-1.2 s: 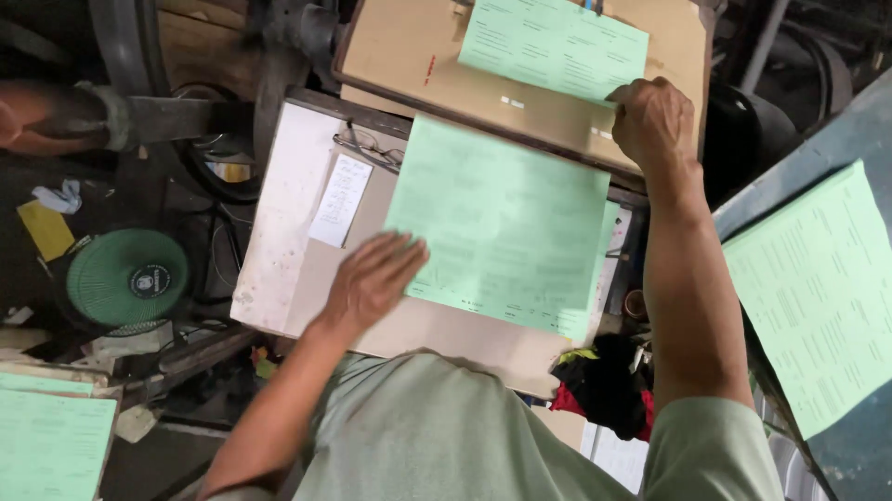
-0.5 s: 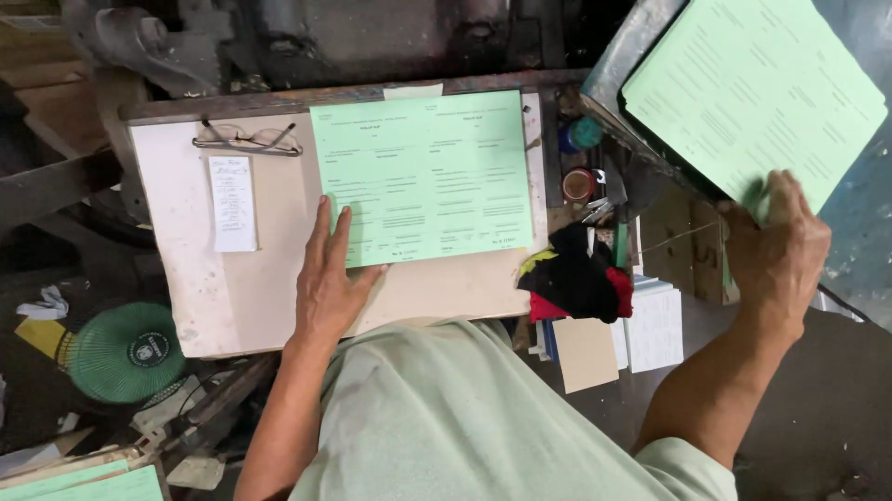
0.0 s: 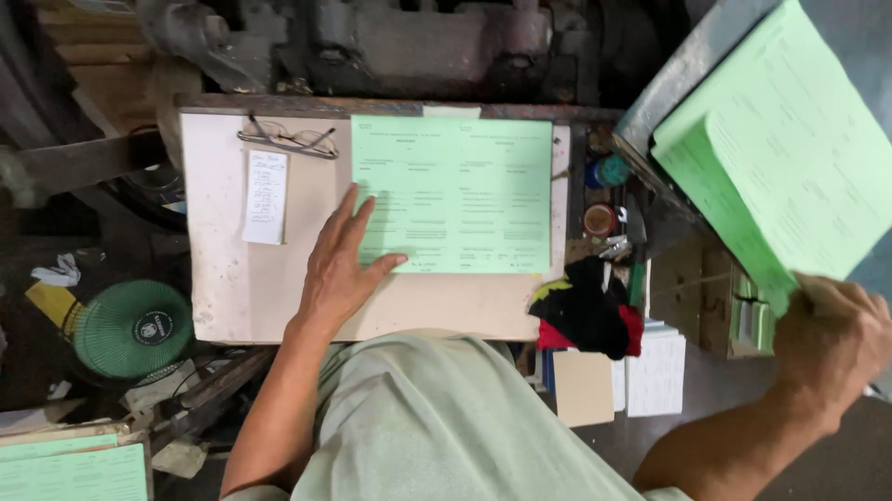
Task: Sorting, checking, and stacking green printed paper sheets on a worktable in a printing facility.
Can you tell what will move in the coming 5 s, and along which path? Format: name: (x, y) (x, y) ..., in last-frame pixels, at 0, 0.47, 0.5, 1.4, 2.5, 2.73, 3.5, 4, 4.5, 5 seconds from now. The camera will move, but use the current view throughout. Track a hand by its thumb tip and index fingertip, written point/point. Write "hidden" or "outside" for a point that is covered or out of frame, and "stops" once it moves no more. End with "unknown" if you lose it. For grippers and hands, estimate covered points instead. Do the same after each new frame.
green printed sheet: hidden outside outside (456, 196) (456, 196) (456, 196) hidden hidden hidden hidden
green printed sheet: (794, 153) (571, 101) (558, 88) hidden outside (396, 58) (444, 205) stops
green printed sheet: hidden (785, 155) (785, 155) (785, 155) (564, 76) outside hidden hidden outside (385, 110)
green printed sheet: hidden hidden hidden hidden (782, 147) (782, 147) (782, 147) (799, 163) (670, 146) outside
left hand: (403, 261)/(368, 196) (430, 89)/(387, 7) (424, 93)/(383, 17) (409, 292)/(372, 207) (441, 84)/(403, 5) (362, 118)/(364, 88) (407, 283)/(372, 212) (412, 274)/(378, 198) (421, 108)/(396, 45) (330, 200)/(336, 177)
right hand: (812, 294)/(801, 289) (646, 161)/(627, 163) (629, 146)/(611, 150) (640, 186)/(680, 148) (645, 163)/(626, 162) (558, 69)/(539, 66) (632, 185)/(659, 152) (775, 286)/(801, 274) (737, 234)/(711, 234) (514, 26)/(497, 21)

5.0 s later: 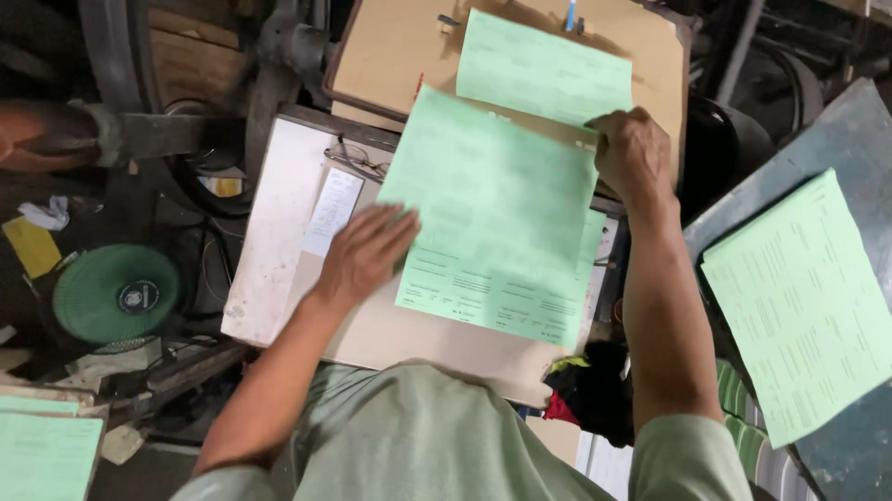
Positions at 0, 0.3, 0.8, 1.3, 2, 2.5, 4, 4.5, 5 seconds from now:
green printed sheet: (491, 181) (494, 262) (502, 278) (502, 278) (502, 278) hidden hidden hidden hidden
green printed sheet: (544, 72) (532, 74) hidden hidden (484, 186) (501, 263) (501, 263) hidden hidden
green printed sheet: (800, 303) (800, 303) (800, 303) (812, 316) (536, 64) (558, 30) (525, 169) (479, 237) (479, 237)
left hand: (405, 238)/(419, 220) (413, 322)/(411, 272) (445, 331)/(439, 264) (459, 274)/(453, 226) (400, 228)/(416, 210) (430, 330)/(413, 254) (434, 201)/(465, 184) (193, 210)/(162, 164) unknown
right hand: (607, 135)/(593, 125) (567, 151)/(567, 116) (754, 421)/(810, 413) (784, 447)/(769, 429) (606, 130)/(593, 124) (613, 234)/(629, 206) (660, 357)/(692, 350) (639, 345)/(661, 348) (632, 345)/(648, 351)

